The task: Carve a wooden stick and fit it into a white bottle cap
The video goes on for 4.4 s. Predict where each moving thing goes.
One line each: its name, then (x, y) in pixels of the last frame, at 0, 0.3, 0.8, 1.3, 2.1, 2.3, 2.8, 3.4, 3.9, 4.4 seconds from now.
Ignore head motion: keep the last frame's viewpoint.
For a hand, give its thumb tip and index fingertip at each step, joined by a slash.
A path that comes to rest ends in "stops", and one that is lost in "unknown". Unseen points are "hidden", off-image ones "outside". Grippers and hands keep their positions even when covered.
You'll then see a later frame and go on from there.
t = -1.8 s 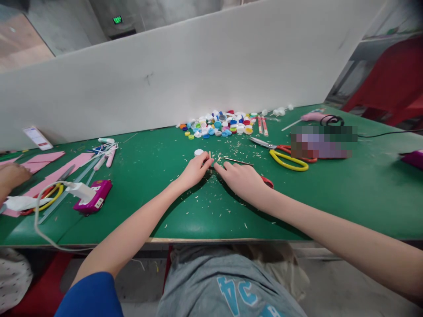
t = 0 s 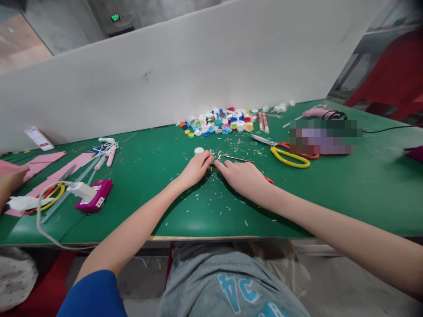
right hand: (228, 171)/(219, 164) (227, 174)/(220, 169) (227, 171)/(218, 165) (228, 171)/(220, 166) (227, 173)/(221, 170) (228, 171)/(221, 167) (222, 172)/(221, 170) (223, 172)/(220, 169) (222, 173)/(220, 170) (220, 172)/(223, 172)

